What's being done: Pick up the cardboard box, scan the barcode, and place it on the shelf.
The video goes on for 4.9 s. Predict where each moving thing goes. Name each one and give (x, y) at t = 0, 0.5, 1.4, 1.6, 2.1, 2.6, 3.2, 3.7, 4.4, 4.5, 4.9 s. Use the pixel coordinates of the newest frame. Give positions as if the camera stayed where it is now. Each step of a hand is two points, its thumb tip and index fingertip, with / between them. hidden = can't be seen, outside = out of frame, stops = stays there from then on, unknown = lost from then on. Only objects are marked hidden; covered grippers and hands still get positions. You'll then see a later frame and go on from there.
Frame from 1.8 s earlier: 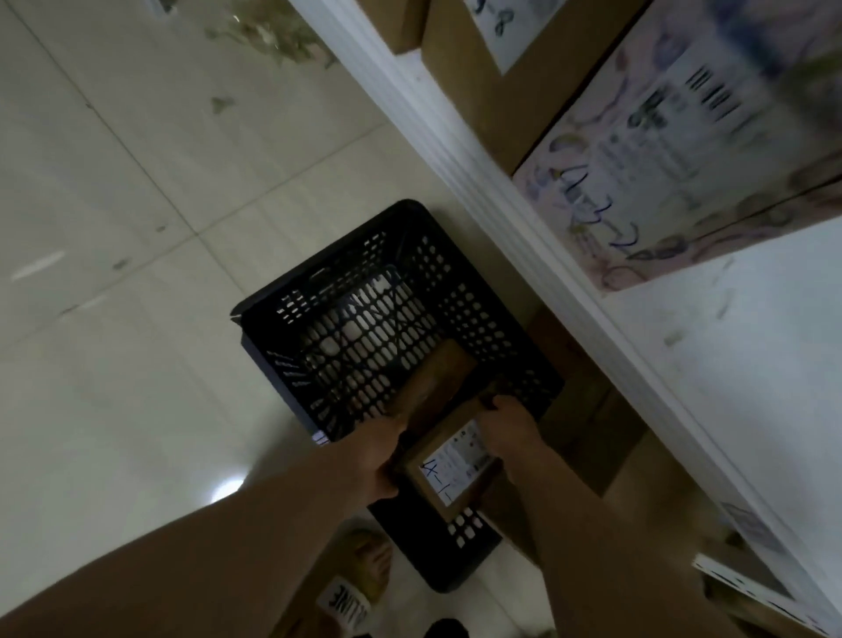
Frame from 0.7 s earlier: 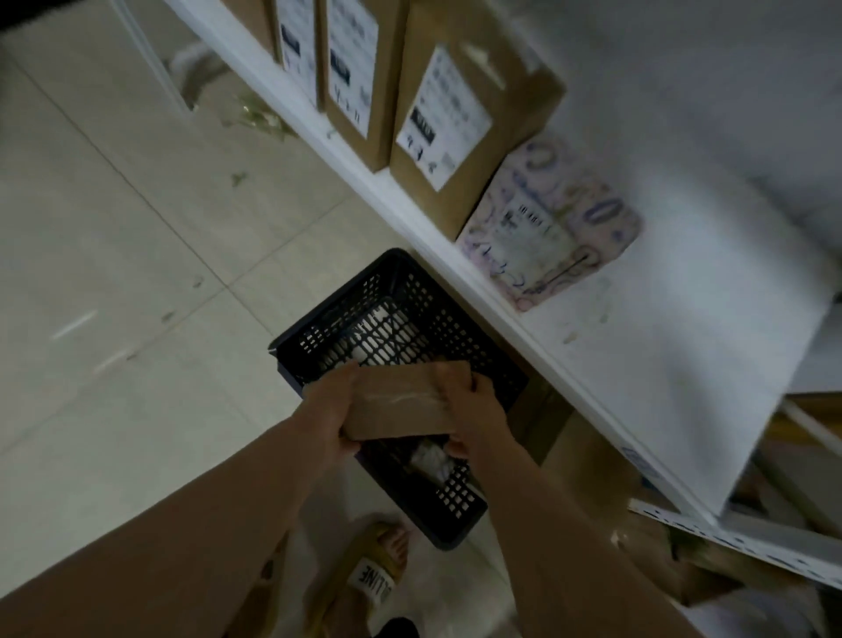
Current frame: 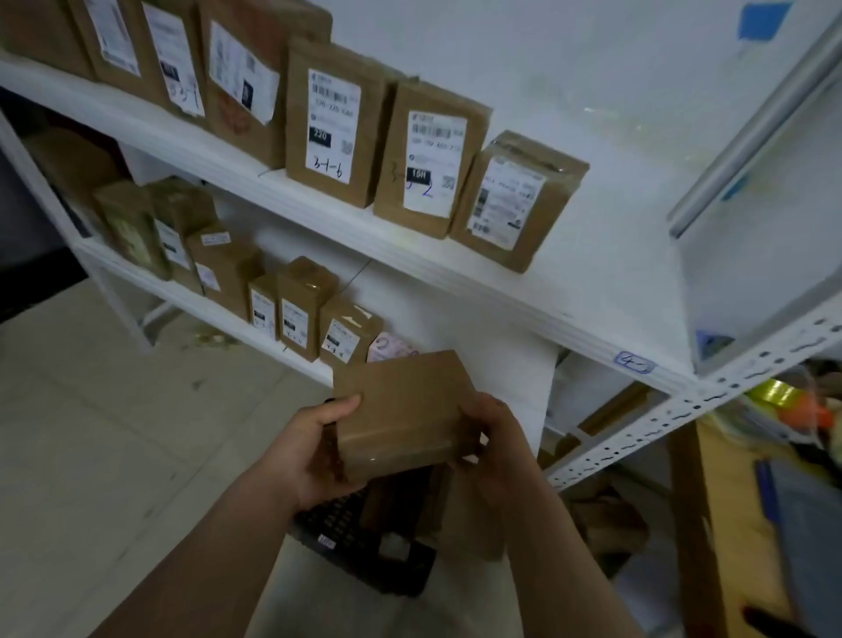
cardboard box marked 4-1- in blue: (403, 413) (591, 400) outside outside outside (760, 597) (740, 624) (665, 566) (659, 574) stops
black corded barcode scanner: (774, 622) (774, 622) hidden hidden hidden hidden outside (788, 613) (795, 630) (791, 627) (785, 620)
left hand: (370, 401)/(378, 410) (533, 495)/(519, 346) outside/(745, 357) outside/(789, 347) outside/(774, 444) (806, 620)/(732, 548) outside/(708, 583) (700, 571)/(657, 541) (694, 575)/(659, 550) stops
right hand: (457, 412)/(461, 401) (730, 370)/(647, 386) outside outside outside outside outside outside outside outside outside

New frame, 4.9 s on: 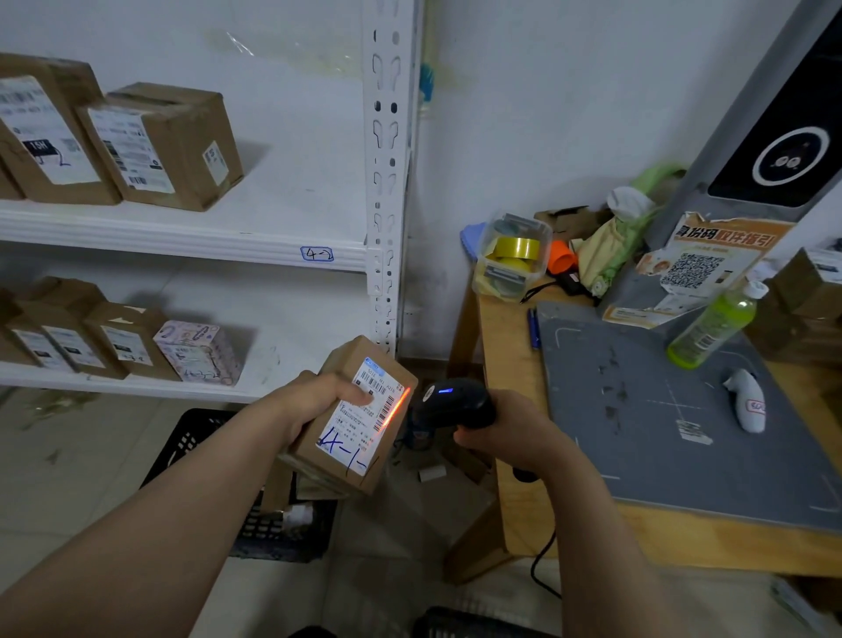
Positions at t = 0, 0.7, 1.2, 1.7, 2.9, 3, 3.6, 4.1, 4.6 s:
cardboard box marked 4-1- in blue: (353, 416) (427, 399) (425, 407) (424, 410) (138, 162) (158, 142) (242, 151) stops
black corded barcode scanner: (457, 406) (520, 428) (525, 428) (529, 440) hidden hidden hidden hidden hidden
left hand: (368, 405)/(361, 402) (434, 397)/(403, 367) (435, 407)/(402, 375) (432, 407)/(401, 377) (100, 170)/(84, 117) (103, 150)/(89, 86) (107, 129)/(135, 73) (96, 155)/(127, 119) (78, 257)/(115, 228)
right hand: (457, 436)/(457, 419) (515, 437)/(517, 449) (528, 449)/(529, 447) (529, 421)/(560, 409) (160, 209)/(217, 137) (181, 190)/(234, 126) (243, 185)/(291, 139) (239, 184)/(286, 138) (248, 207)/(284, 189)

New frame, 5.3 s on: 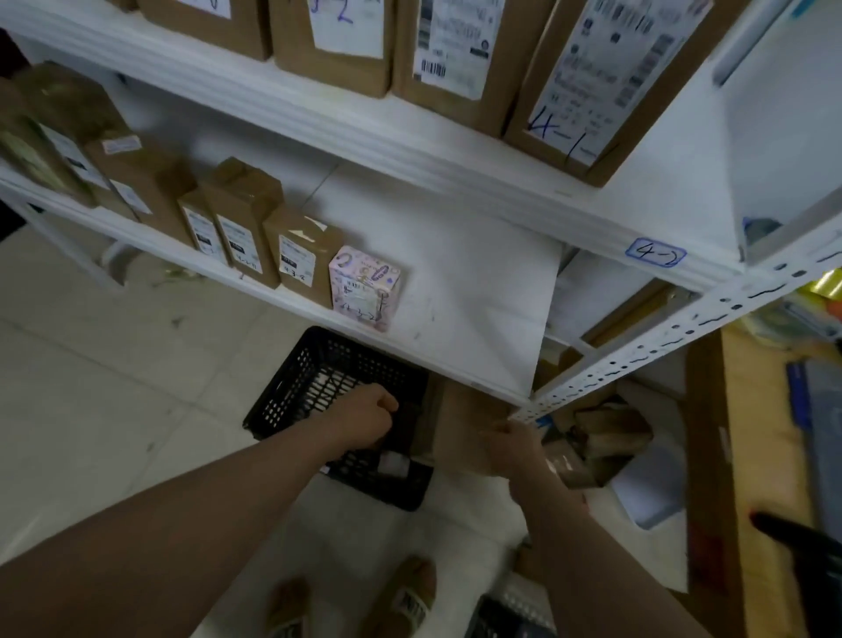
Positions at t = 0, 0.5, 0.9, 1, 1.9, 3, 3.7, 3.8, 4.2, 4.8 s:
large cardboard box with 220 label: (463, 428) (466, 422) (455, 433) (446, 441) (414, 479) outside outside outside outside (799, 573)
left hand: (382, 421)/(396, 408) (424, 429)/(420, 428) (447, 442)/(425, 437) (438, 446)/(413, 439) (385, 499)/(379, 474) outside/(598, 624) outside/(700, 552) outside/(717, 574) outside (793, 503)/(755, 490)
right hand: (484, 436)/(482, 435) (488, 437)/(489, 440) (483, 444)/(488, 450) (478, 451)/(481, 454) (501, 522)/(506, 489) outside outside outside outside/(813, 601) outside

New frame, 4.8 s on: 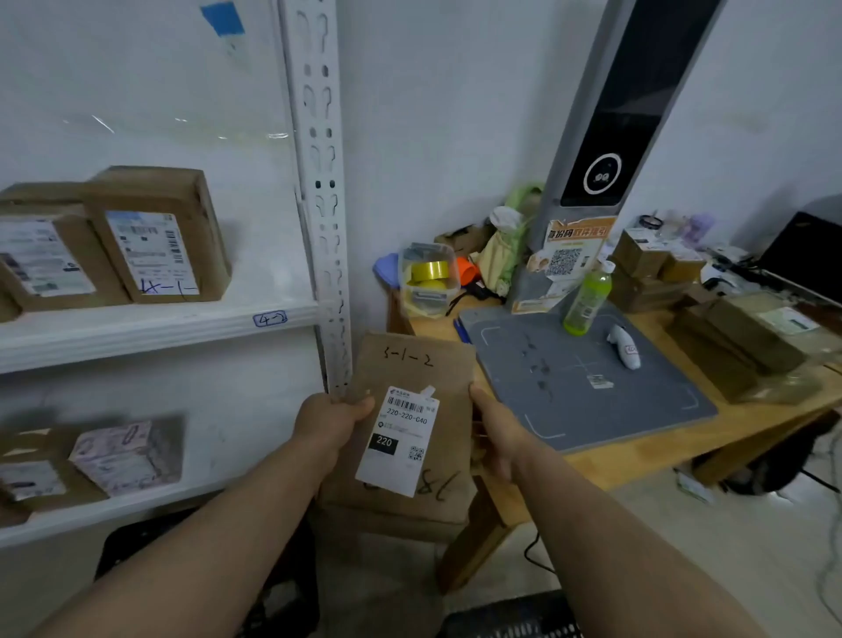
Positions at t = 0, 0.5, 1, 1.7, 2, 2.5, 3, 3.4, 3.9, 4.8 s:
large cardboard box with 220 label: (405, 434) (423, 396) (426, 398) (461, 370) (477, 350) (486, 341) (486, 340) (483, 342) (468, 347) (453, 342)
black corded barcode scanner: (493, 424) (495, 427) (505, 416) (518, 373) (538, 359) (540, 340) (538, 340) (553, 350) (536, 416) (508, 434)
left hand: (376, 403)/(367, 409) (409, 370)/(396, 377) (404, 372)/(391, 381) (445, 341)/(434, 347) (454, 325)/(443, 332) (459, 325)/(455, 332) (458, 326)/(459, 331) (451, 327)/(448, 332) (430, 335)/(432, 342) (412, 337)/(409, 343)
right hand: (473, 386)/(453, 419) (489, 403)/(502, 400) (507, 431)/(504, 435) (517, 395)/(505, 389) (528, 377)/(520, 374) (523, 339)/(520, 351) (521, 341)/(521, 349) (535, 353)/(538, 362) (535, 426)/(535, 429) (512, 377)/(512, 379)

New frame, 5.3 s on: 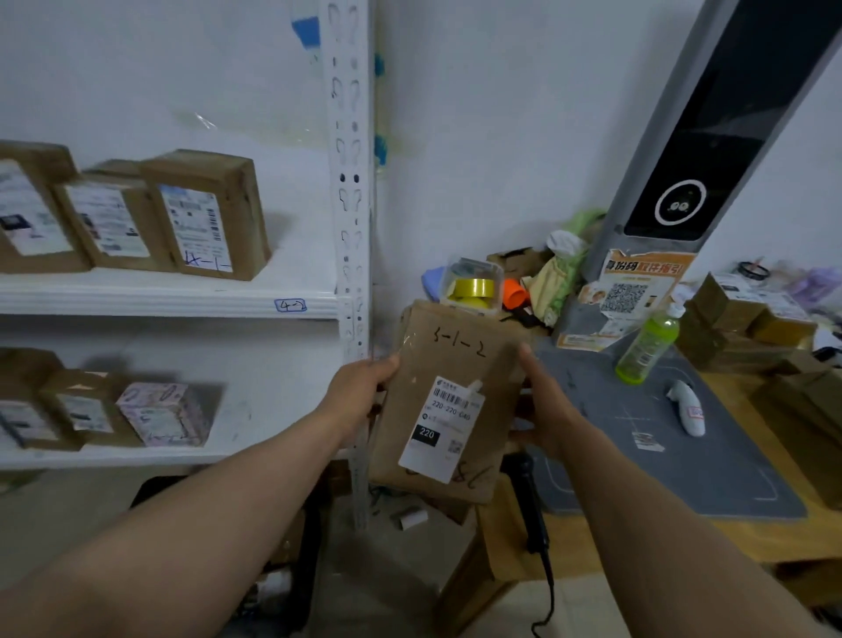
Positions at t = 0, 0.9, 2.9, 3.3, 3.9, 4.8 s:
large cardboard box with 220 label: (447, 401) (280, 463) (330, 391) (343, 383) stops
left hand: (399, 358)/(399, 379) (151, 418)/(181, 448) (242, 382)/(242, 381) (155, 470)/(158, 472) (147, 576)/(159, 581) (207, 579)/(215, 573)
right hand: (517, 346)/(494, 383) (282, 412)/(307, 409) unknown

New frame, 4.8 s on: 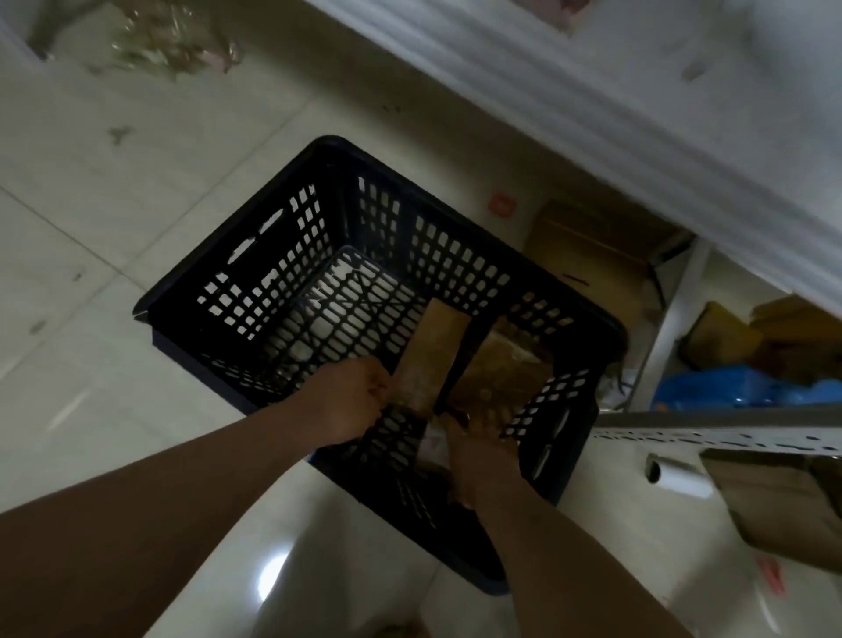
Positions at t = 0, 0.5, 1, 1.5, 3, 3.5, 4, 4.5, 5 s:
small cardboard box with 032 label: (435, 447) (453, 438) hidden hidden hidden hidden hidden hidden hidden
right hand: (451, 497)/(449, 412) (476, 462)/(496, 410) unknown

